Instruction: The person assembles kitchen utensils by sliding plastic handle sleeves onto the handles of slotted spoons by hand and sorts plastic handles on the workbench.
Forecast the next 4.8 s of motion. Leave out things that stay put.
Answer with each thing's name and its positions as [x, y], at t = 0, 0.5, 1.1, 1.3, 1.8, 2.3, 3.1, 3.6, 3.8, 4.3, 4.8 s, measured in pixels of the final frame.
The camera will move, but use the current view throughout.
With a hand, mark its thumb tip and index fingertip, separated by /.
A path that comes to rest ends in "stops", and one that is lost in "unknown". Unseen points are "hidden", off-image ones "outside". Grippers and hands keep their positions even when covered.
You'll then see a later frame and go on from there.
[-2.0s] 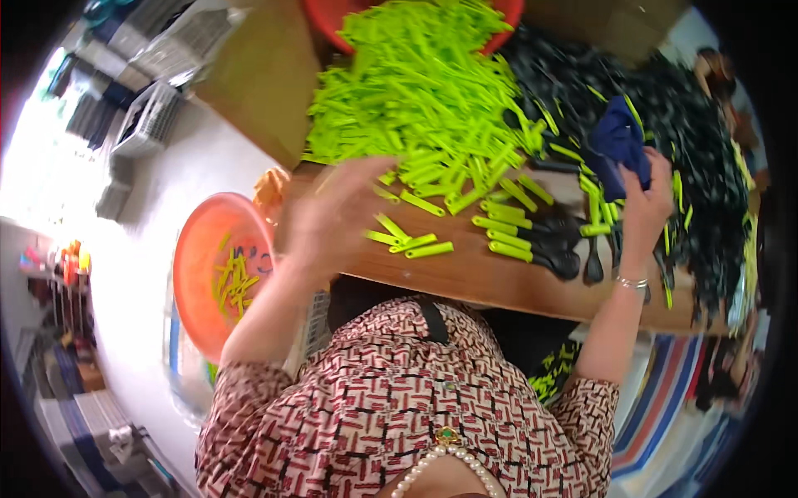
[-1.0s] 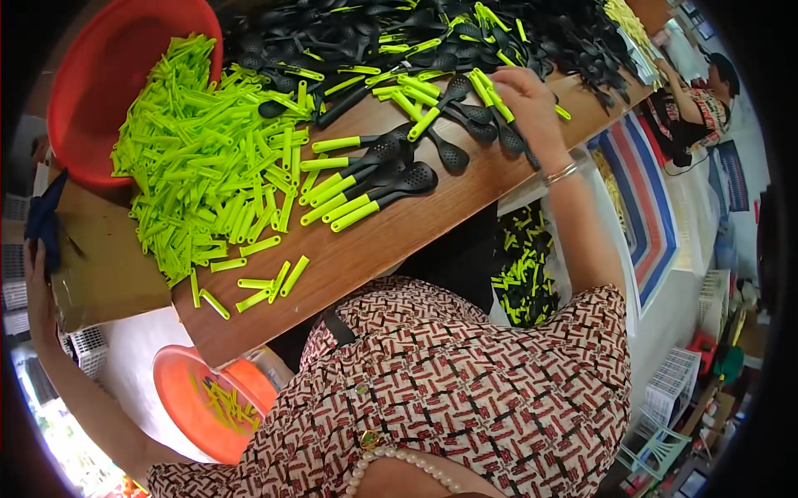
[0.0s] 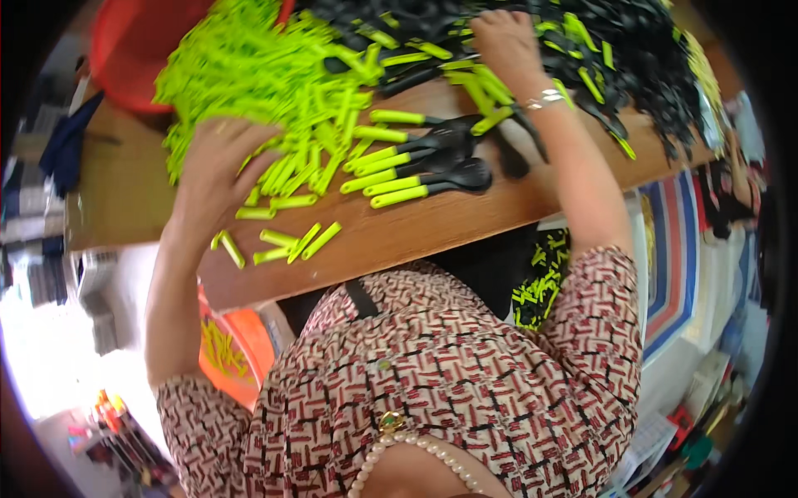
black slotted spoon with green handle: hidden hidden [400, 218] [382, 223] [383, 222] [379, 229] [434, 196] stops
green plastic handle sleeve: [322, 240] [322, 240] [317, 208] [315, 210] [349, 232] [350, 237] [391, 213] stops
left hand: [272, 154]/[274, 129] [354, 87]/[348, 89] [344, 233]/[333, 214] [337, 219]/[317, 201] [352, 234]/[354, 216] [362, 244]/[365, 233] [270, 204]/[267, 194] [280, 213]/[279, 203] [279, 212]/[278, 203] [276, 214]/[278, 204] [300, 236]/[294, 221]
right hand: [479, 40]/[479, 31] [386, 48]/[368, 26] [407, 228]/[399, 212] [393, 231]/[380, 212] [393, 228]/[388, 217] [391, 234]/[389, 230] [454, 195]/[448, 185] [561, 135]/[565, 128] [562, 87]/[562, 78] [503, 61]/[501, 54] [389, 257]/[372, 239]

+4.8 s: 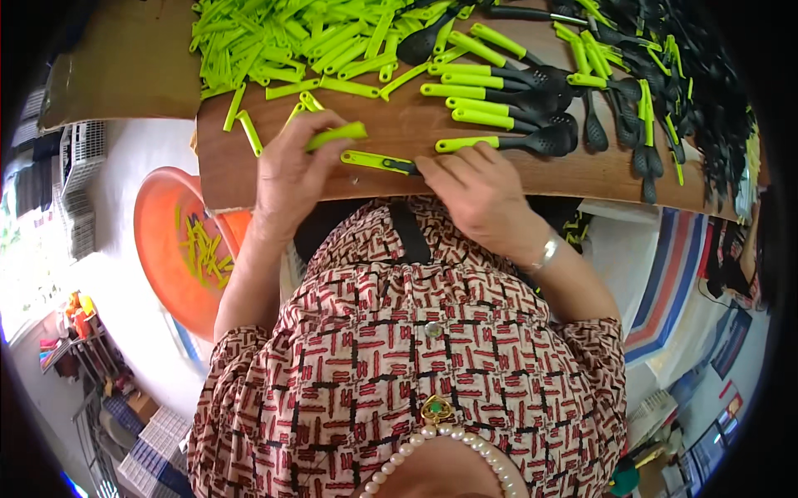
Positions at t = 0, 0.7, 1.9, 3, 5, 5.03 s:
black slotted spoon with green handle: [419, 168] [407, 157] [430, 143] [506, 122] hidden hidden
green plastic handle sleeve: [335, 136] [374, 152] [390, 139] hidden hidden hidden
left hand: [340, 140]/[337, 120] [377, 162]/[386, 145] [403, 148]/[418, 135] [496, 140]/[523, 95] [229, 141]/[214, 130] [233, 137]/[216, 128]
right hand: [443, 190]/[430, 164] [430, 181]/[410, 151] [614, 96]/[617, 83] [622, 69]/[615, 50] [460, 146]/[459, 130] [459, 146]/[458, 129]

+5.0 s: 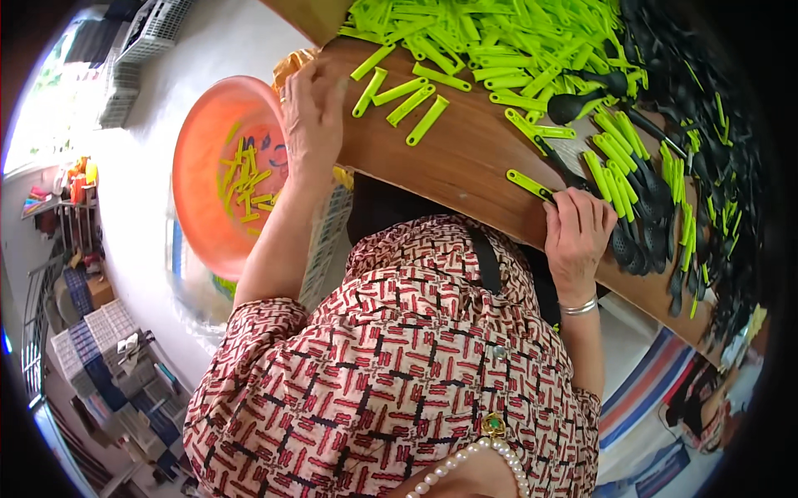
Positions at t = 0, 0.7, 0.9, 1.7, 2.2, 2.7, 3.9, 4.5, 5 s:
bunch of green handle sleeves: [403, 101] [394, 121] [258, 128] hidden hidden hidden hidden hidden hidden
green plastic handle sleeve: [373, 60] [373, 60] [373, 60] [406, 100] [515, 177] [513, 183] [517, 181] [535, 180] [524, 185]
left hand: [352, 87]/[337, 67] [392, 141]/[402, 116] [276, 139]/[273, 118] [405, 110]/[409, 79] [512, 176]/[505, 160] [504, 179]/[499, 168] [496, 188]/[521, 177] [526, 128]/[530, 117] [472, 80]/[467, 76]
right hand: [549, 206]/[559, 194] [547, 203]/[557, 191] [554, 202]/[562, 191] [534, 210]/[549, 197] [526, 209]/[537, 196] [523, 204]/[533, 195] [526, 206]/[532, 191] [551, 202]/[562, 189] [549, 177]/[559, 165]

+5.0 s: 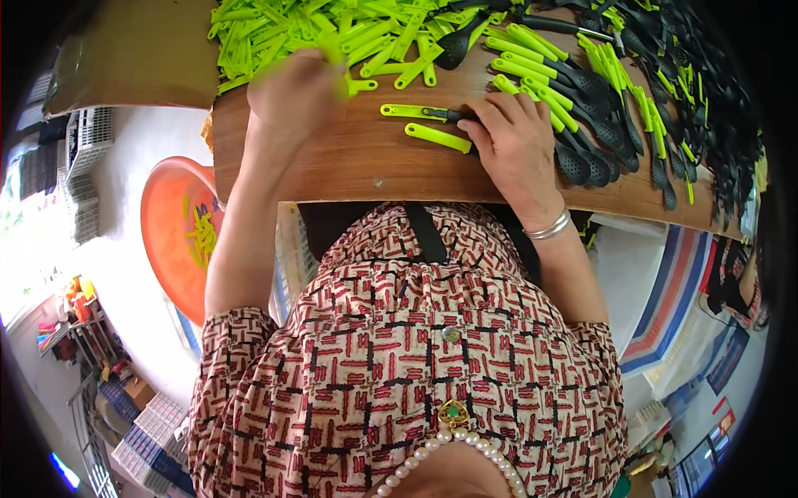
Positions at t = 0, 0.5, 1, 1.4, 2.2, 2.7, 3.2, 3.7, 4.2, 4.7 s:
black slotted spoon with green handle: [459, 117] [441, 123] [444, 122] [453, 127] [447, 125] [444, 124] [443, 124] [434, 127] [430, 121] [483, 127]
green plastic handle sleeve: [334, 65] [375, 109] [304, 112] stops
green plastic handle sleeve: hidden hidden hidden hidden [276, 81] [407, 117] [409, 121] [394, 119] [389, 113] [440, 111]
left hand: [344, 70]/[341, 68] [379, 109]/[366, 88] [308, 91]/[302, 76] [286, 80]/[295, 66] [277, 83]/[260, 86] [410, 121]/[419, 100] [420, 117]/[417, 110] [414, 124]/[407, 118] [413, 123]/[409, 117] [582, 195]/[582, 134]
right hand: [468, 124]/[471, 108] [444, 132]/[446, 121] [446, 133]/[450, 125] [451, 135]/[456, 127] unknown

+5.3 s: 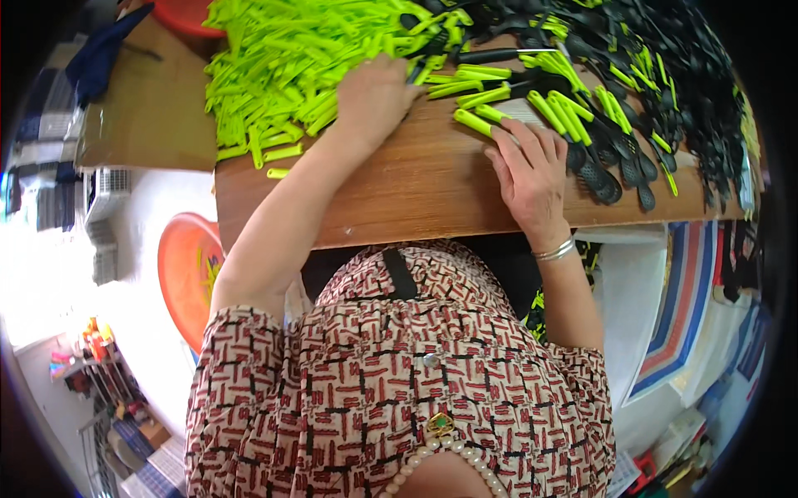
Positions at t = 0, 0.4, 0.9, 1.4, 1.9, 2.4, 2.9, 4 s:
black slotted spoon with green handle: [415, 72] [456, 141] [436, 165] [424, 174] [424, 185] [454, 177] [455, 180] [462, 178]
green plastic handle sleeve: hidden hidden [344, 153] [395, 178] [393, 177] [424, 175] [417, 182] hidden
green plastic handle sleeve: [323, 172] [323, 172] [323, 172] [323, 172] [323, 172] [323, 172] [398, 166] [428, 182]
left hand: [418, 84]/[397, 78] [421, 159]/[414, 150] [350, 155]/[344, 145] [396, 179]/[401, 165] [398, 179]/[400, 167] [346, 159]/[344, 149] [394, 170]/[395, 156] [435, 184]/[441, 174]
right hand: [485, 147]/[488, 123] [455, 142]/[443, 146] [434, 163]/[423, 165] [420, 182]/[423, 193] [419, 190]/[428, 201] [438, 208]/[452, 208] [445, 202]/[458, 201] [451, 188]/[466, 181]

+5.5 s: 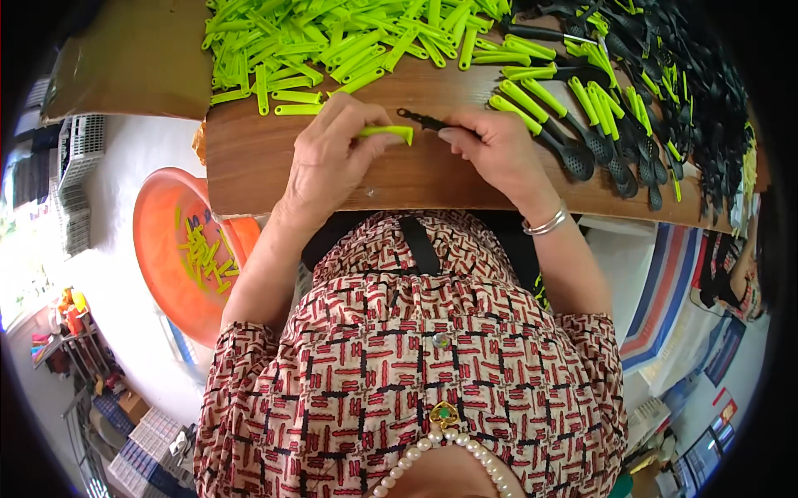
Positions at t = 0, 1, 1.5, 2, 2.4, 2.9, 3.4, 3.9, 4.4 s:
black slotted spoon with green handle: [446, 127] [430, 137] [432, 137] [430, 144] [428, 142] [444, 175] [457, 157] stops
green plastic handle sleeve: [384, 131] [386, 129] [394, 129] [393, 138] [387, 133] [412, 169] [418, 146] stops
left hand: [388, 132]/[381, 116] [396, 133]/[390, 120] [396, 129]/[389, 121] [395, 137]/[387, 126] [397, 131]/[390, 124] [406, 181]/[427, 161] [295, 103]/[294, 94] [275, 97]/[273, 87] [270, 123]/[261, 117]
right hand: [444, 132]/[447, 127] [427, 144]/[422, 143] [429, 143]/[426, 144] [429, 149]/[427, 145] [434, 148]/[436, 142] [458, 193]/[447, 164] [478, 188]/[460, 158] [460, 166]/[451, 148] [457, 160]/[452, 143]

